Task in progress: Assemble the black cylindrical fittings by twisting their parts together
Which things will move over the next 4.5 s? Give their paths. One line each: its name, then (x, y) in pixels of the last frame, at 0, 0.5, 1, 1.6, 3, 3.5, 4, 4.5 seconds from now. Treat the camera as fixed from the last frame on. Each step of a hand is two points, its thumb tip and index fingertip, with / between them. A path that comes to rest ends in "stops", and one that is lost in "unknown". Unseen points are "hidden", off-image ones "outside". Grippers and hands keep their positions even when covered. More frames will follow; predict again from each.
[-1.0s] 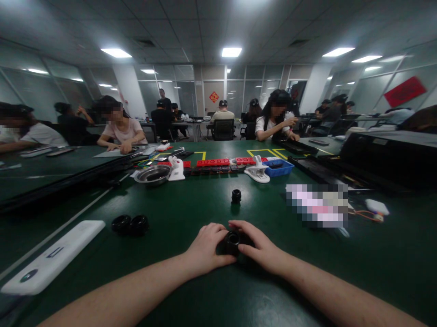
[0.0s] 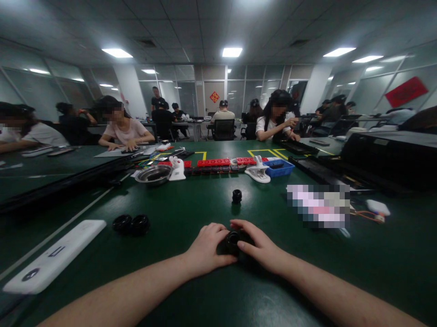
right hand: (239, 243)/(232, 223) (237, 247)/(231, 227) (238, 245)/(232, 224) (236, 248)/(234, 230) (236, 248)/(234, 229) (236, 247)/(234, 232) (239, 244)/(233, 233) (242, 249)/(231, 227)

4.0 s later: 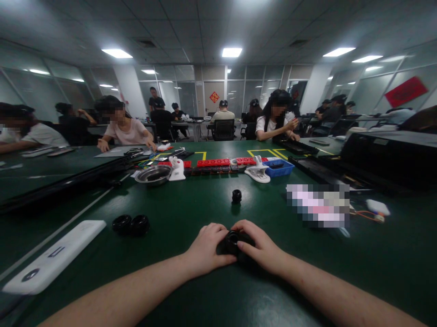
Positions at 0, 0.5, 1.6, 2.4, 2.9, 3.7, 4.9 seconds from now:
right hand: (239, 244)/(232, 233) (241, 249)/(230, 227) (235, 252)/(233, 233) (235, 253)/(234, 230) (235, 251)/(234, 232) (235, 253)/(231, 226) (238, 248)/(229, 232)

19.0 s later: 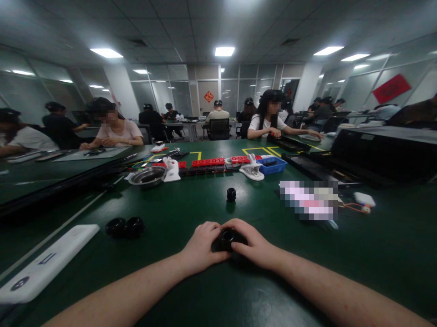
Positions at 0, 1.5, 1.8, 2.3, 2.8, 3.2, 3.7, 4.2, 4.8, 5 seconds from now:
black cylindrical fitting: (228, 236) (228, 236) (229, 236) (228, 236) (228, 236) (228, 236) (228, 236) (234, 227) (233, 230) (232, 233)
black round fitting base: (220, 244) (220, 244) (220, 244) (220, 244) (220, 244) (220, 244) (220, 244) (222, 242) (161, 260) (126, 268)
left hand: (229, 256)/(227, 236) (229, 255)/(227, 235) (229, 254)/(227, 238) (229, 254)/(227, 236) (229, 255)/(228, 237) (229, 254)/(228, 237) (230, 255)/(227, 237) (228, 252)/(226, 237) (166, 271)/(165, 257) (131, 276)/(132, 258)
right hand: (232, 245)/(223, 230) (231, 245)/(222, 228) (230, 245)/(227, 230) (231, 244)/(224, 230) (231, 245)/(223, 231) (231, 244)/(225, 231) (232, 245)/(223, 226) (232, 238)/(231, 219) (235, 239)/(232, 223) (233, 242)/(230, 225)

